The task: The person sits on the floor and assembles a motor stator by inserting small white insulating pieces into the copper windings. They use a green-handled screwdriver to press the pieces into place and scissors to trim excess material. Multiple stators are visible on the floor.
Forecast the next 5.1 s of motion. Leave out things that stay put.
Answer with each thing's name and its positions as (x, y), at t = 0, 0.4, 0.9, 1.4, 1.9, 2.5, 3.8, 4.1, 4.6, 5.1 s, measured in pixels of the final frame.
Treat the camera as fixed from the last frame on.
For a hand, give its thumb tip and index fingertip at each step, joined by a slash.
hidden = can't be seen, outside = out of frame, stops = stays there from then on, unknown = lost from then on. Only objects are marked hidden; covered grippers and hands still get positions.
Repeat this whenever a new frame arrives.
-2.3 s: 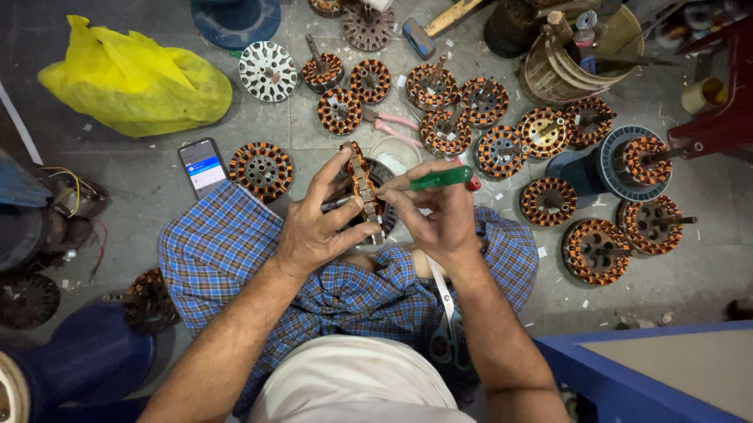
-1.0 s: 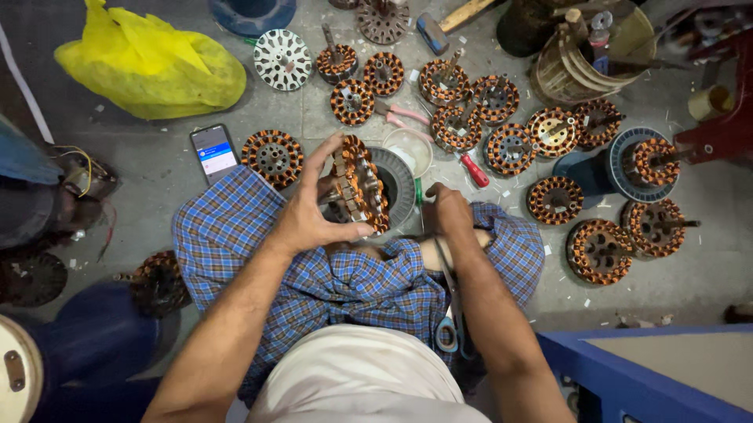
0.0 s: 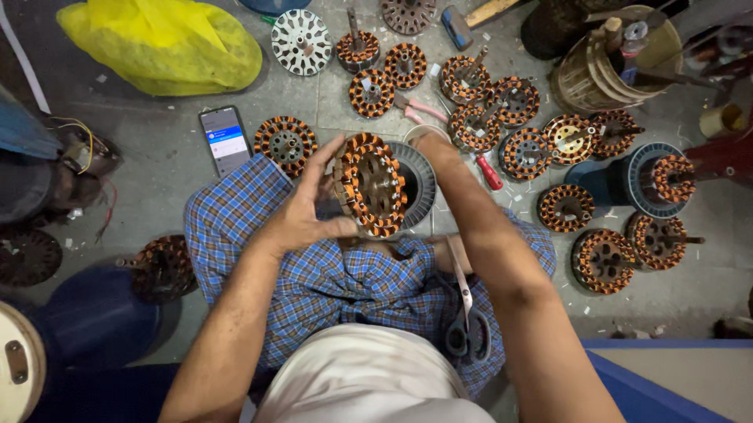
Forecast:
blue-handled scissors: (466, 305) (466, 305) (466, 305) (466, 305) (466, 305) (466, 305) (466, 305) (462, 310) (459, 298) (468, 268)
small white insulating piece: hidden hidden hidden hidden hidden hidden (472, 292) (455, 287) (457, 280) (462, 262)
left hand: (355, 231)/(339, 138) (292, 196)/(281, 156) (404, 301)/(413, 285) (601, 405)/(581, 359) (586, 357)/(549, 302) (574, 366)/(537, 320) (469, 299)/(473, 286) (450, 282)/(455, 280) (457, 288)/(458, 278) (460, 271)/(463, 258)
right hand: (417, 149)/(414, 145) (420, 154)/(418, 150) (426, 136)/(430, 134) (550, 114)/(546, 110) (607, 167)/(604, 159) (631, 186)/(631, 177) (480, 299)/(483, 287) (458, 311)/(463, 298) (453, 321)/(469, 279) (462, 318)/(473, 280)

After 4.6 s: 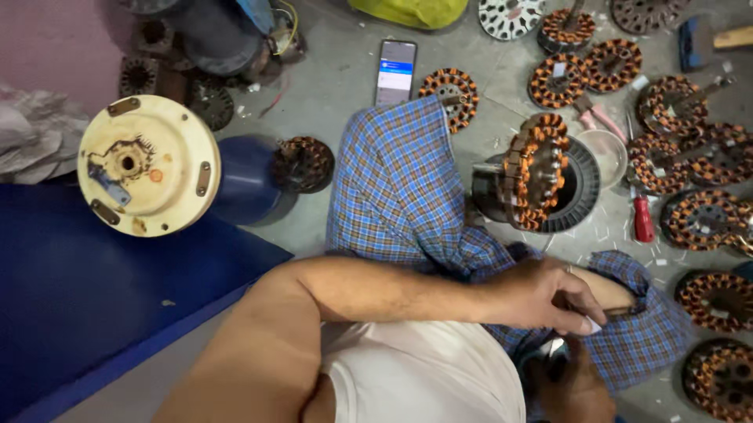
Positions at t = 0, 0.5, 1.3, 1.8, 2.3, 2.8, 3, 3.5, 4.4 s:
blue-handled scissors: (553, 348) (594, 323) (583, 353) (625, 371) (634, 372) (633, 375) (644, 368) (735, 379) (735, 379)
small white insulating piece: (592, 325) (606, 311) (627, 293) (641, 312) (640, 312) (607, 316) (587, 318) stops
left hand: (590, 333)/(593, 325) (599, 319)/(608, 309) (609, 294)/(617, 287) (640, 314)/(645, 303) (638, 315)/(644, 304) (601, 318)/(608, 309) (582, 318)/(591, 306) (569, 309)/(574, 304) (573, 316)/(580, 306)
right hand: (532, 366)/(571, 336) (558, 367)/(587, 338) (532, 397)/(569, 349) (543, 409)/(589, 366) (537, 407)/(588, 366) (555, 405)/(599, 370) (566, 382)/(589, 348) (580, 324)/(587, 316) (582, 326)/(594, 314)

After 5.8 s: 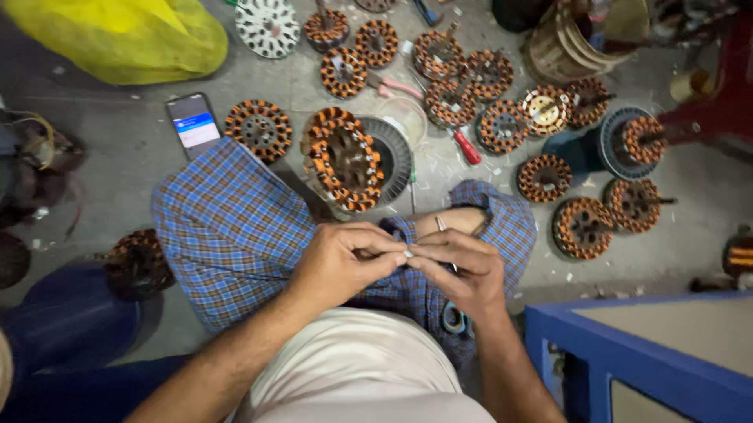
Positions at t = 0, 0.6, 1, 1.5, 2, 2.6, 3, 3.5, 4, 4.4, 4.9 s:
copper-wound motor stator with shaft: (342, 160) (342, 160) (342, 160) (353, 163) (377, 156) stops
small white insulating piece: (407, 254) (409, 244) (406, 229) (400, 217) (407, 171) (406, 164) (400, 164) (397, 167) (395, 172) stops
left hand: (399, 258)/(403, 249) (398, 255)/(400, 241) (347, 220)/(316, 146) (358, 220)/(340, 104) (397, 208)/(386, 96) (386, 181)/(381, 94) (384, 178)/(384, 102) (384, 184)/(387, 107) (386, 187)/(380, 103) (385, 186)/(378, 118) (384, 180)/(382, 118)
right hand: (415, 262)/(413, 246) (414, 263)/(414, 238) (410, 243)/(414, 227) (407, 228)/(409, 216) (412, 186)/(418, 171) (409, 176)/(418, 164) (408, 178)/(412, 164) (409, 179)/(409, 165) (407, 176)/(402, 161) stops

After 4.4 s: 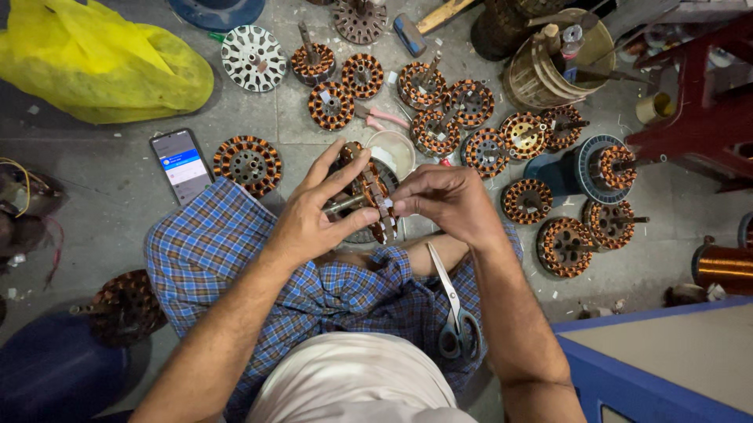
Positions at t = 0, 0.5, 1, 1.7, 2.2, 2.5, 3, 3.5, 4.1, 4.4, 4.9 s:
green-handled screwdriver: (425, 218) (425, 218) (425, 218) (402, 212) (488, 205) (515, 286) (484, 311) (467, 301) (535, 297) (549, 307) (557, 341)
left hand: (375, 222)/(366, 157) (374, 215)/(370, 156) (364, 211)/(364, 157) (392, 235)/(353, 133) (390, 246)/(378, 154) (387, 233)/(375, 155) (386, 230)/(379, 154) (378, 227)/(381, 159) (377, 218)/(380, 160) (380, 213)/(379, 156) (378, 209)/(376, 153)
right hand: (399, 209)/(395, 198) (393, 207)/(393, 199) (401, 194)/(399, 175) (400, 219)/(407, 204) (443, 192)/(457, 178) (421, 239)/(447, 231) (397, 237)/(416, 236) (390, 232)/(408, 224) (429, 234)/(458, 228) (415, 233)/(446, 229) (403, 237)/(415, 244)

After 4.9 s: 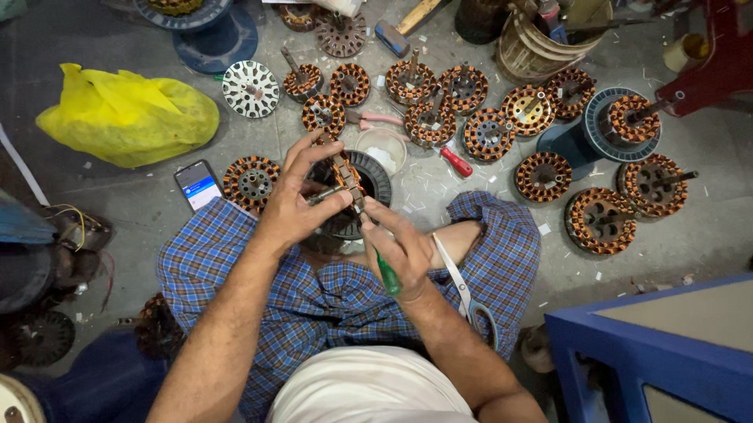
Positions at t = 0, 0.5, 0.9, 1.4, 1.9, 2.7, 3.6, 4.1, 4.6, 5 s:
copper-wound motor stator with shaft: (347, 181) (348, 183) (348, 185) (342, 185) (339, 185) (337, 189) (336, 189) (326, 193) stops
green-handled screwdriver: (381, 258) (412, 224) (411, 196) (406, 196) (401, 178) (389, 185) (386, 171) (425, 183) (406, 215) (368, 227)
left hand: (348, 198)/(337, 146) (345, 199)/(335, 146) (343, 199)/(334, 148) (343, 202)/(331, 145) (362, 229)/(335, 190) (363, 238)/(336, 201) (361, 234)/(340, 199) (342, 229)/(290, 152) (339, 221)/(295, 147) (329, 227)/(294, 149)
right hand: (364, 219)/(371, 224) (377, 207)/(389, 208) (378, 196)/(386, 194) (374, 201)/(383, 189) (372, 188)/(390, 151) (360, 194)/(375, 172) (362, 187)/(380, 162) (430, 201)/(430, 182) (422, 218)/(423, 202) (390, 217)/(374, 194)

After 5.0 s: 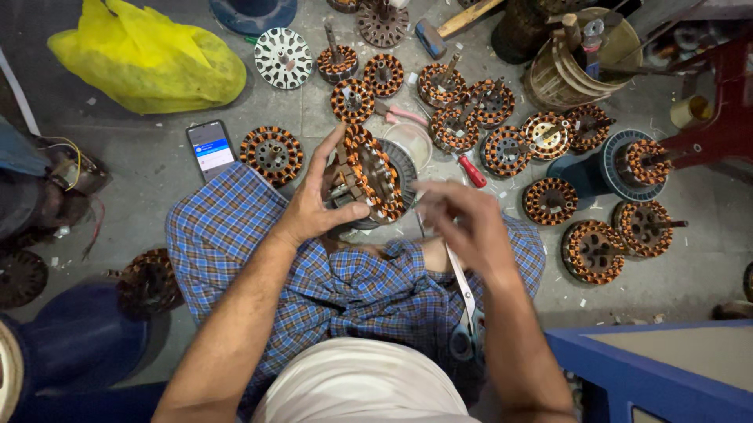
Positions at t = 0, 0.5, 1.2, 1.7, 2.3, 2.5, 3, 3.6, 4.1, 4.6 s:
green-handled screwdriver: (420, 220) (420, 220) (408, 200) (469, 180) (414, 218) (410, 228) (423, 210) (410, 175) (396, 154) (382, 158)
left hand: (365, 212)/(339, 130) (373, 232)/(329, 134) (398, 198)/(350, 118) (362, 181)/(344, 124) (362, 178)/(349, 125) (361, 178)/(348, 124) (360, 177)/(351, 128) (353, 179)/(352, 139) (349, 184)/(352, 143) (349, 188)/(350, 145)
right hand: (429, 211)/(417, 186) (402, 413)/(384, 391) (417, 208)/(422, 198) (445, 177)/(466, 170) (393, 203)/(415, 196) (387, 201)/(411, 205) (397, 194)/(425, 190) (395, 183)/(405, 169) (380, 170)/(390, 155) (373, 175)/(379, 157)

